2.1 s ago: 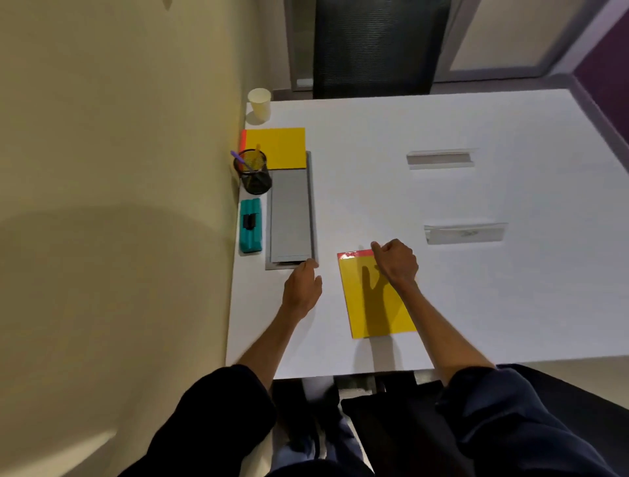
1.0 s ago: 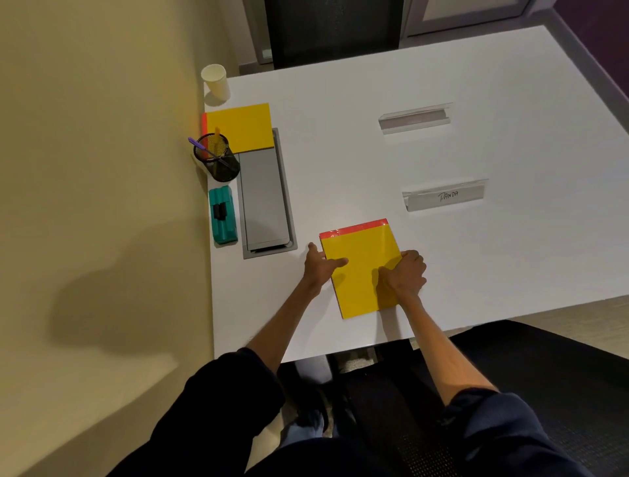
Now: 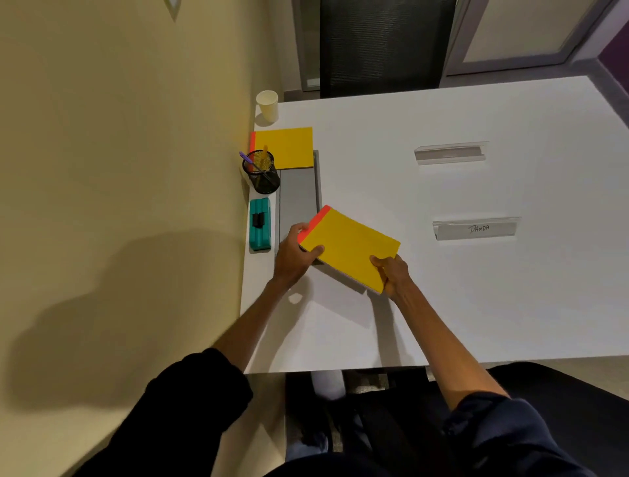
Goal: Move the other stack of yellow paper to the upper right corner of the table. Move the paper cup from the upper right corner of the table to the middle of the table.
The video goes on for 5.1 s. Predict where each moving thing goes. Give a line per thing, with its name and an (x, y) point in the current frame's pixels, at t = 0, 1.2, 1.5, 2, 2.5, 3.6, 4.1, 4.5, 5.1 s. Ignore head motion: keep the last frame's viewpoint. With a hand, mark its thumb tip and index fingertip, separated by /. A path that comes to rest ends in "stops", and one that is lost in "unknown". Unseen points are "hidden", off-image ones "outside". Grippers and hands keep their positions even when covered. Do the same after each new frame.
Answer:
yellow paper pad with red binding: (350, 248) (298, 292) (292, 291) (287, 289) (285, 289) (283, 292) (283, 292) (283, 292) hidden
left hand: (323, 248)/(308, 229) (300, 321)/(289, 279) (289, 320)/(281, 278) (282, 316)/(273, 276) (282, 316)/(277, 278) (300, 281)/(288, 257) (350, 262)/(337, 233) (511, 279)/(489, 239) outside
right hand: (370, 262)/(375, 253) (309, 302)/(320, 272) (298, 301)/(312, 273) (290, 299)/(305, 271) (292, 300)/(305, 273) (327, 269)/(340, 252) (386, 254)/(400, 233) (581, 275)/(594, 245) outside

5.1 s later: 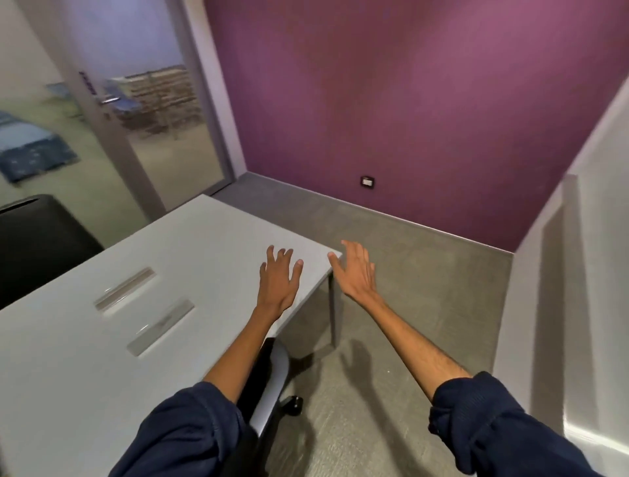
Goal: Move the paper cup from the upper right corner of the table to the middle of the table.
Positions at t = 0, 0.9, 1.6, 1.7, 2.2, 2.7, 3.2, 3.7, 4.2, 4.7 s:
left hand: (298, 261)/(291, 250) (389, 214)/(382, 205) (397, 158)/(388, 153) (390, 155)/(381, 150) (345, 136)/(336, 133) (303, 135)/(292, 134) (275, 125)/(262, 126) (240, 131)/(227, 131) (195, 132)/(181, 133) (147, 147)/(133, 152)
right hand: (333, 254)/(344, 243) (417, 212)/(426, 212) (419, 153)/(422, 154) (411, 150)/(413, 150) (360, 131)/(363, 128) (312, 130)/(312, 127) (280, 122)/(277, 118) (243, 127)/(238, 124) (197, 129)/(190, 127) (148, 144)/(139, 145)

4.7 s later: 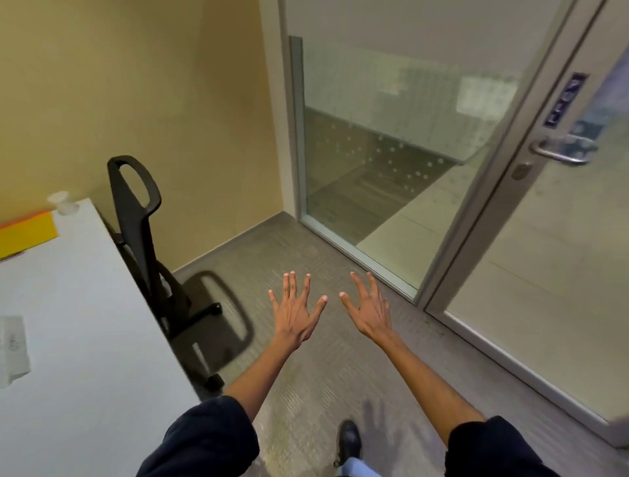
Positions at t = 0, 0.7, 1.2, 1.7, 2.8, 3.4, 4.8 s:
white paper cup: (62, 203) (62, 203) (62, 203) (62, 203) (62, 203) (62, 203) (34, 207)
left hand: (325, 296)/(306, 273) (272, 216)/(255, 210) (242, 169)/(225, 162) (218, 151)/(210, 153) (96, 143)/(83, 151) (65, 181)/(46, 186) (48, 191)/(20, 201)
right hand: (342, 293)/(354, 273) (285, 208)/(292, 200) (249, 166)/(254, 158) (226, 146)/(227, 141) (122, 148)/(116, 148) (74, 170)/(63, 169) (31, 191)/(23, 204)

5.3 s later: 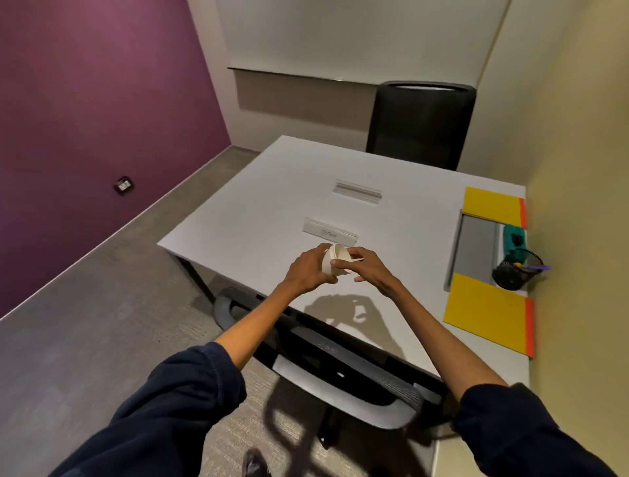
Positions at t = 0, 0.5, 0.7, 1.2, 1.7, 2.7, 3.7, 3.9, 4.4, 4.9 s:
white paper cup: (332, 262) (202, 242) (164, 243) (156, 238) (187, 197) (243, 199) (213, 184) (189, 184) (134, 188) (81, 180)
white paper cup: (341, 257) (220, 225) (186, 227) (182, 222) (215, 191) (290, 213) stops
left hand: (339, 281)/(332, 247) (209, 255)/(200, 231) (174, 256)/(163, 235) (164, 246)/(150, 230) (189, 206)/(182, 192) (239, 206)/(240, 190) (213, 190)/(210, 175) (189, 193)/(186, 176) (131, 196)/(126, 183) (78, 190)/(73, 175)
right hand: (334, 260)/(342, 253) (212, 217)/(223, 216) (178, 217)/(190, 217) (175, 211)/(187, 214) (207, 182)/(222, 184) (273, 209)/(297, 203) (206, 176)/(217, 172) (183, 182)/(192, 174) (127, 188)/(136, 178) (73, 178)/(83, 169)

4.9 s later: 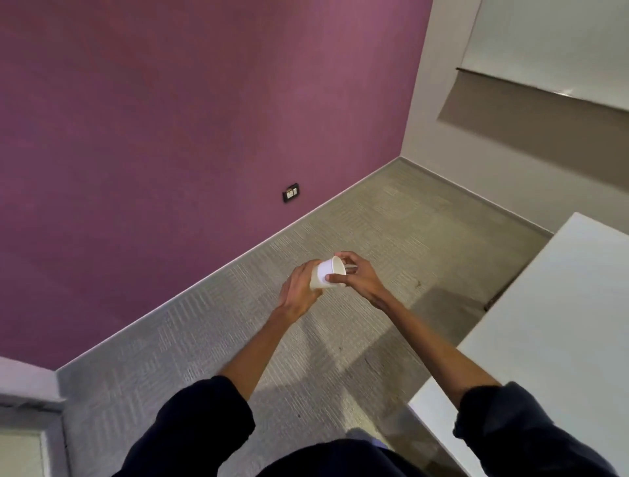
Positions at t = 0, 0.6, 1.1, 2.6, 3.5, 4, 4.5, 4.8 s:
white paper cup: (328, 272) (357, 203) (431, 163) outside outside outside outside outside
left hand: (324, 291)/(320, 262) (350, 220)/(346, 198) (422, 175)/(424, 157) outside outside outside outside outside
right hand: (328, 280)/(335, 257) (354, 207)/(361, 194) (429, 163)/(439, 156) outside outside outside outside outside

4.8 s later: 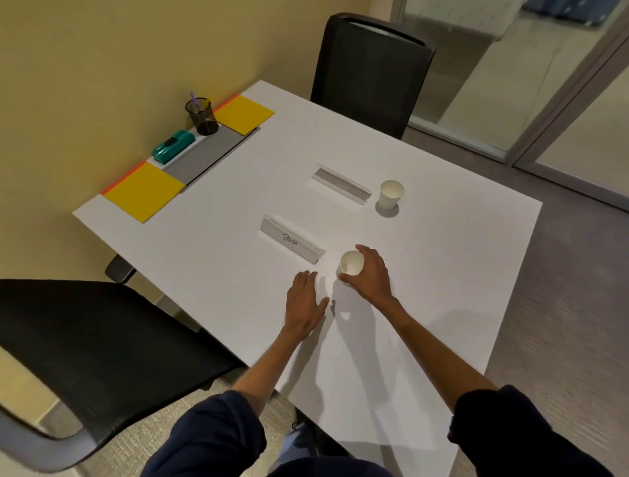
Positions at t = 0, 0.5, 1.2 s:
left hand: (327, 296)/(313, 271) (332, 293)/(316, 267) (355, 271)/(350, 249)
right hand: (336, 274)/(357, 247) (335, 274)/(356, 246) (365, 261)/(398, 250)

